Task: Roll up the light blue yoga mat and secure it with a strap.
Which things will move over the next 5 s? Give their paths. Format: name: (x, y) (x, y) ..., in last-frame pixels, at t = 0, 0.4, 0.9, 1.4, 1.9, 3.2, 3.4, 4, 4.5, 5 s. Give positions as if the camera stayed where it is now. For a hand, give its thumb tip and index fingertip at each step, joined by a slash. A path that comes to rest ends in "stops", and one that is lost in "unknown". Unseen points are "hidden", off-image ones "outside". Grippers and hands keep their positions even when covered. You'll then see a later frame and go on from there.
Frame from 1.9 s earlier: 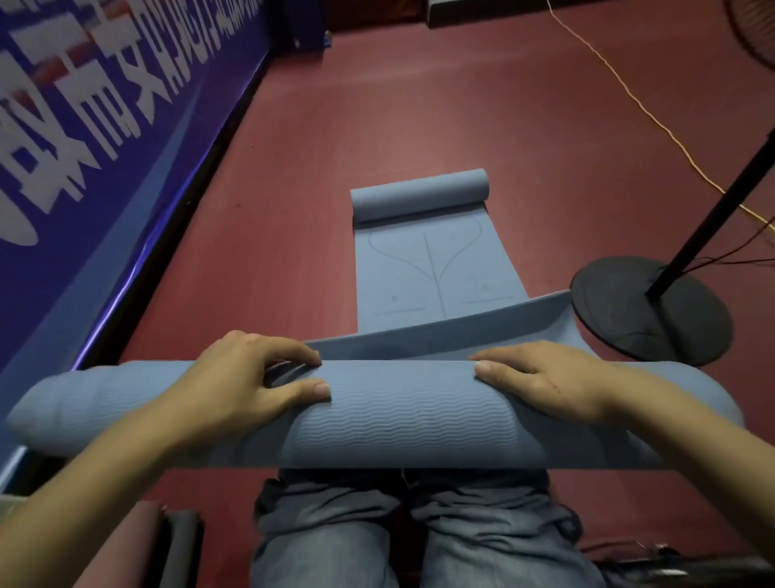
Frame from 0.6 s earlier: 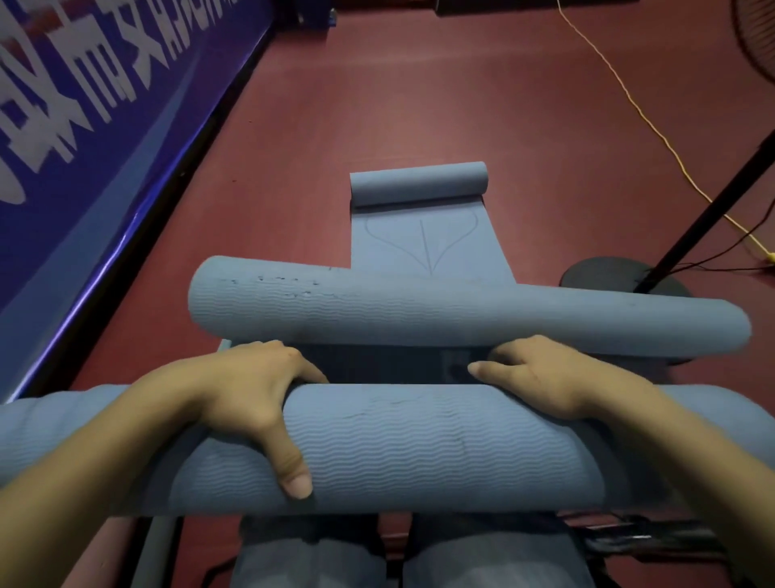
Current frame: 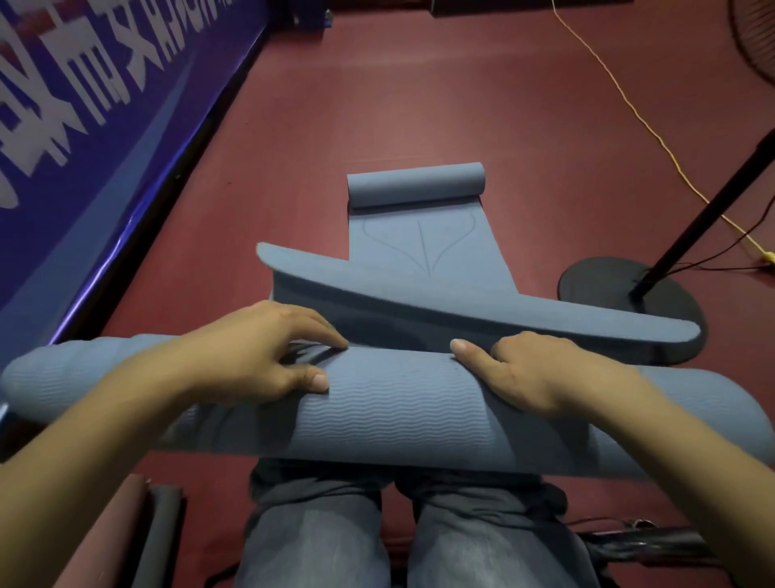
light blue yoga mat: (394, 400) (390, 391) (393, 445) (396, 453) (400, 406) (420, 358) (417, 353) (336, 250) (407, 340) (408, 333)
left hand: (335, 383)/(345, 343) (350, 448)/(360, 321) (329, 528)/(336, 413) (319, 520)/(375, 377) (341, 364)/(350, 350) (349, 361)/(334, 368) (356, 387)/(357, 392) (358, 349)/(357, 288) (388, 402)/(378, 327) (414, 397)/(378, 296)
right hand: (454, 341)/(514, 389) (453, 325)/(497, 354) (430, 364)/(491, 395) (445, 362)/(474, 386) (486, 348)/(500, 377) (422, 427)/(426, 305) (421, 410)/(421, 301) (366, 319)/(363, 210) (401, 326)/(450, 171) (369, 234)/(389, 192)

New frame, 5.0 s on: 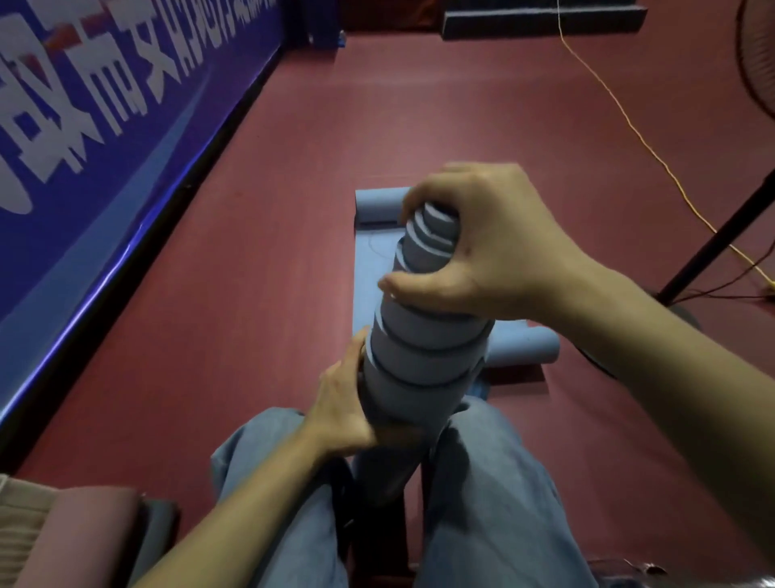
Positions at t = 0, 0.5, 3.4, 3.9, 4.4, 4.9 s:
light blue yoga mat: (418, 364) (392, 383) (222, 345) (270, 387) (308, 382) (342, 377)
black cord loop strap: hidden hidden (220, 564) (40, 425) (274, 352) (311, 370)
left hand: (421, 426)/(386, 321) (418, 413)/(357, 309) (225, 560)/(222, 580) (91, 436)/(118, 448) (299, 429)/(288, 394) (329, 433)/(335, 388)
right hand: (386, 268)/(406, 225) (366, 378)/(385, 302) (215, 357)/(239, 332) (268, 422)/(300, 385) (303, 421)/(289, 396) (323, 442)/(357, 422)

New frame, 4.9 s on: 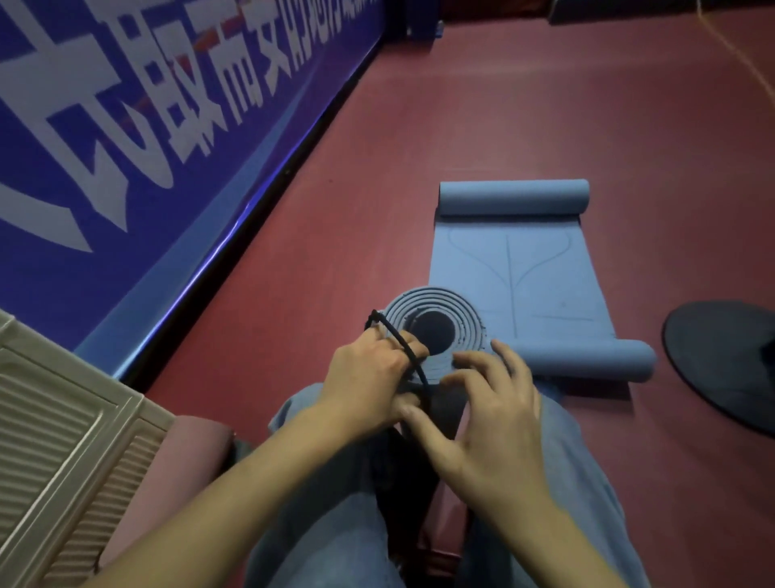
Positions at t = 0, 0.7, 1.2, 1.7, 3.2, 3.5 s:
light blue yoga mat: (430, 352) (464, 429) (416, 432) (405, 406) hidden (457, 315)
black cord loop strap: (400, 342) (468, 325) (424, 347) (355, 340) hidden (401, 363)
left hand: (411, 402)/(419, 362) (412, 462)/(445, 445) (385, 369)/(379, 362) (337, 343)/(334, 374) unknown
right hand: (411, 406)/(442, 395) (505, 354)/(511, 366) (452, 358)/(460, 377) (458, 354)/(462, 376) unknown

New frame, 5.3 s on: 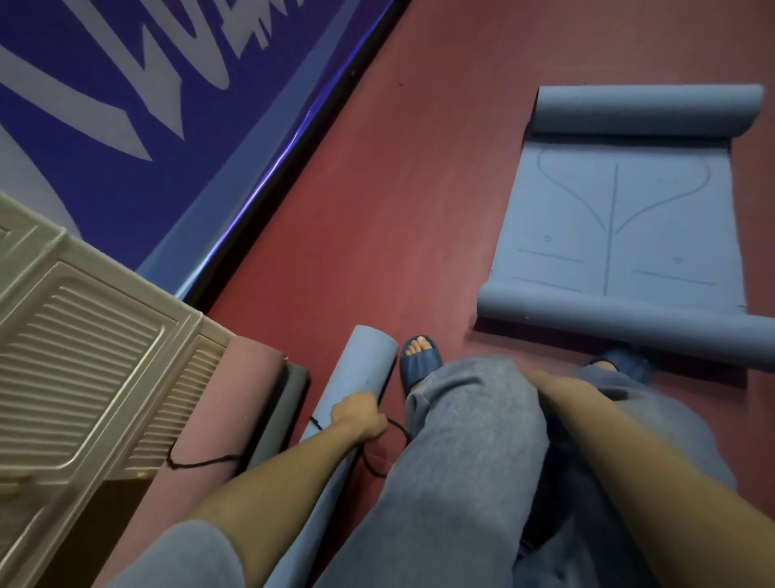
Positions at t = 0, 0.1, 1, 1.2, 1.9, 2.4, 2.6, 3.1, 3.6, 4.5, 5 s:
light blue yoga mat: (329, 443) (449, 446) stops
light blue yoga mat with line markings: (618, 230) (618, 230) (619, 227) (636, 218) (710, 361) (676, 382) (690, 380) (690, 365) (676, 392) (690, 408) (673, 376)
black cord loop strap: (317, 424) (347, 447) stops
left hand: (380, 421)/(370, 420) (401, 378)/(393, 384) (527, 338)/(521, 326) (534, 323)/(563, 278) (403, 383)/(417, 350) (452, 389)/(447, 390) (447, 386)/(451, 391) (506, 386)/(437, 394) (526, 441)/(518, 431) (499, 489)/(458, 456) (487, 468)/(465, 450)

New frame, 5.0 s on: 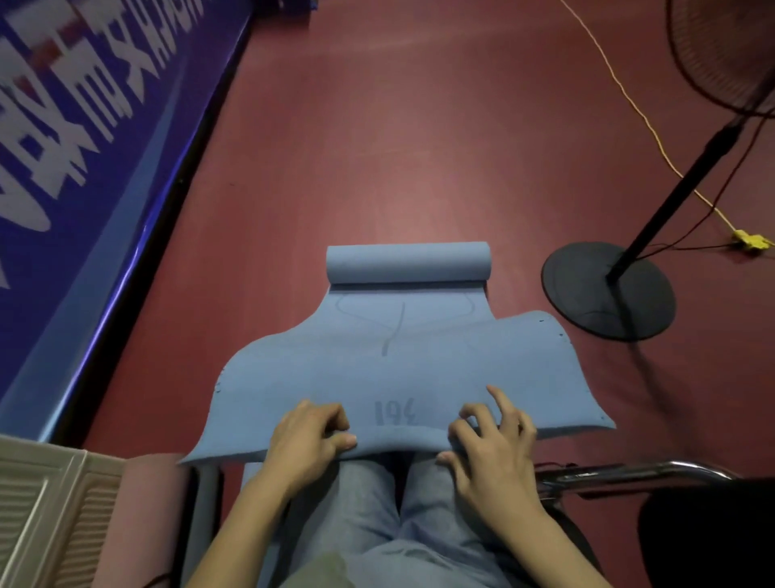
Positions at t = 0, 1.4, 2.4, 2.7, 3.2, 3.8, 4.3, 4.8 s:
light blue yoga mat with line markings: (394, 346) (395, 326) (393, 329) (393, 324) (394, 321) (391, 321) (392, 323) (384, 346)
left hand: (355, 438)/(339, 434) (355, 399)/(331, 405) (365, 416)/(336, 411) (358, 382)/(339, 397) (355, 373)/(341, 392) (372, 416)/(348, 378) (375, 379)/(351, 361) (337, 452)/(333, 423)
right hand: (444, 468)/(459, 450) (432, 431)/(450, 420) (438, 410)/(447, 408) (435, 376)/(446, 383) (421, 382)/(447, 385) (422, 357)/(443, 360) (416, 387)/(446, 368) (424, 439)/(439, 412)

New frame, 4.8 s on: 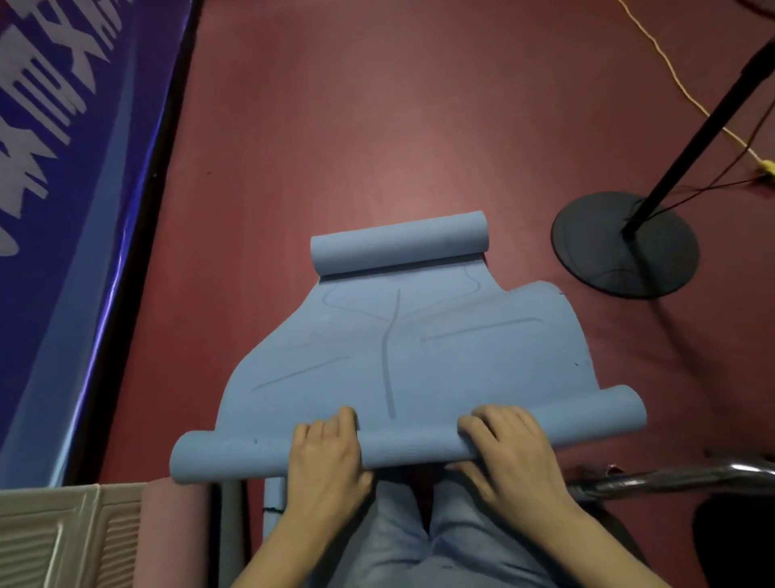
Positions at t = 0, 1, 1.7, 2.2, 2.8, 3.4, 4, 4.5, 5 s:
light blue yoga mat with line markings: (394, 358) (390, 350) (393, 342) (392, 347) (395, 386) (393, 374) (396, 375) (397, 383) (400, 376)
left hand: (355, 479)/(347, 450) (365, 437)/(349, 409) (364, 390)/(353, 370) (358, 387)/(351, 366) (355, 485)/(356, 454) (364, 450)/(359, 405) (373, 457)/(370, 420) (366, 443)/(361, 387) (384, 436)/(372, 402)
right hand: (450, 462)/(463, 430) (430, 385)/(445, 372) (423, 336)/(436, 346) (444, 390)/(429, 355) (461, 443)/(437, 410) (451, 423)/(437, 404) (449, 437)/(433, 391) (461, 431)/(450, 419) (440, 410)/(436, 376)

